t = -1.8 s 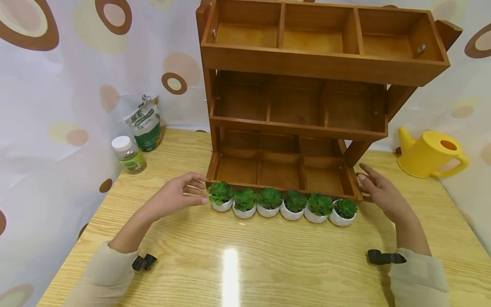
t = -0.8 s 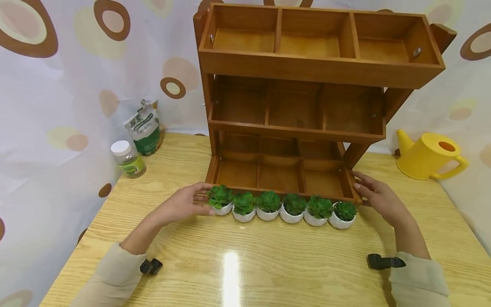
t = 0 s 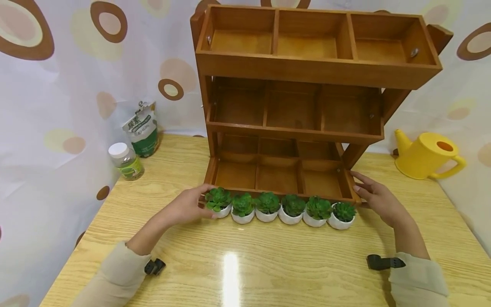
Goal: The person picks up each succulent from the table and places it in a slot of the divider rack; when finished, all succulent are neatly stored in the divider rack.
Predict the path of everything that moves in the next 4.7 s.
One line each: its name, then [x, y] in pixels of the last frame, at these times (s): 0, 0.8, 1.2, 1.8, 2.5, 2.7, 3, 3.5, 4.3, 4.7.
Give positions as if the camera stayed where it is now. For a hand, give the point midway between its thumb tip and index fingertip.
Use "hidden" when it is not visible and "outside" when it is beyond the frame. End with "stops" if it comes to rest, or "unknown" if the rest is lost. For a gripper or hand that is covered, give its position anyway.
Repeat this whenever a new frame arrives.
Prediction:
green succulent in white pot: [219, 203] [218, 206] [215, 197] [217, 180] [230, 167] [232, 167] [234, 166] [241, 168] [241, 172] [239, 173]
left hand: [225, 200] [224, 202] [221, 195] [222, 179] [235, 167] [237, 166] [239, 165] [244, 166] [245, 170] [245, 170]

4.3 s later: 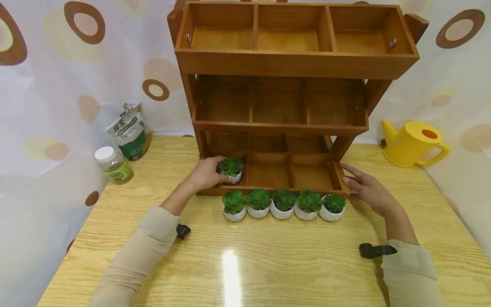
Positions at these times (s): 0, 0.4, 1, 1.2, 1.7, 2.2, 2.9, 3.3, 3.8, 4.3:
left hand: [235, 167] [235, 168] [235, 165] [234, 167] [233, 179] [234, 195] [239, 200] [241, 202] [240, 205] [239, 201]

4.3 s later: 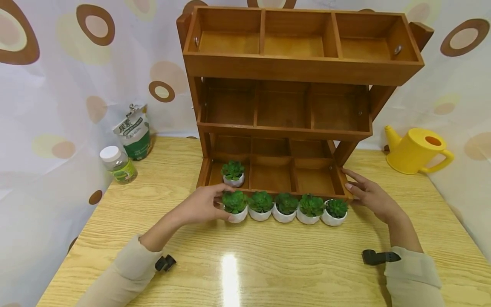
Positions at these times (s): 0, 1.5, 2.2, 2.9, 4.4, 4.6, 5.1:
green succulent in white pot: [236, 206] [244, 178] [254, 170] [262, 166] [277, 175] stops
left hand: [242, 203] [248, 177] [260, 169] [266, 165] [281, 172] stops

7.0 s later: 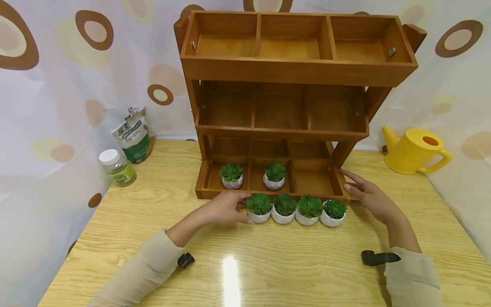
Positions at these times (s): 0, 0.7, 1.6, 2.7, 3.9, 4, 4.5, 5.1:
green succulent in white pot: [259, 208] [260, 211] [259, 211] [286, 173] [326, 173] [327, 174] [324, 177] [323, 179]
left hand: [258, 205] [266, 208] [267, 206] [292, 171] [330, 171] [331, 172] [328, 174] [327, 176]

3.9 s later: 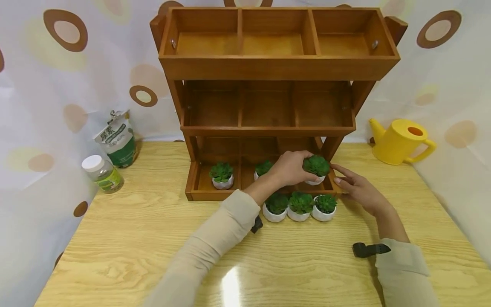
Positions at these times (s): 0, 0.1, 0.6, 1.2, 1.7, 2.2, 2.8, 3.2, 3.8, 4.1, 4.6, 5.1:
left hand: [319, 166] [321, 167] [318, 169] [317, 172] [313, 178] [275, 197] [263, 205] [268, 206] [277, 203] [282, 205] [287, 208] [285, 201]

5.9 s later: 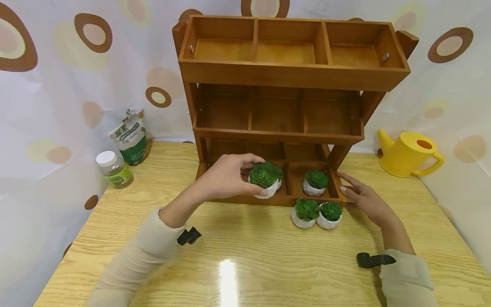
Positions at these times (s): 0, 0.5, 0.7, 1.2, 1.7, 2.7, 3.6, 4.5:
dark green succulent in white pot: [265, 180] [247, 156] [238, 142] [221, 117] [220, 105] [227, 115] stops
left hand: [271, 179] [255, 155] [247, 142] [229, 115] [229, 105] [236, 116] [247, 140] [293, 207]

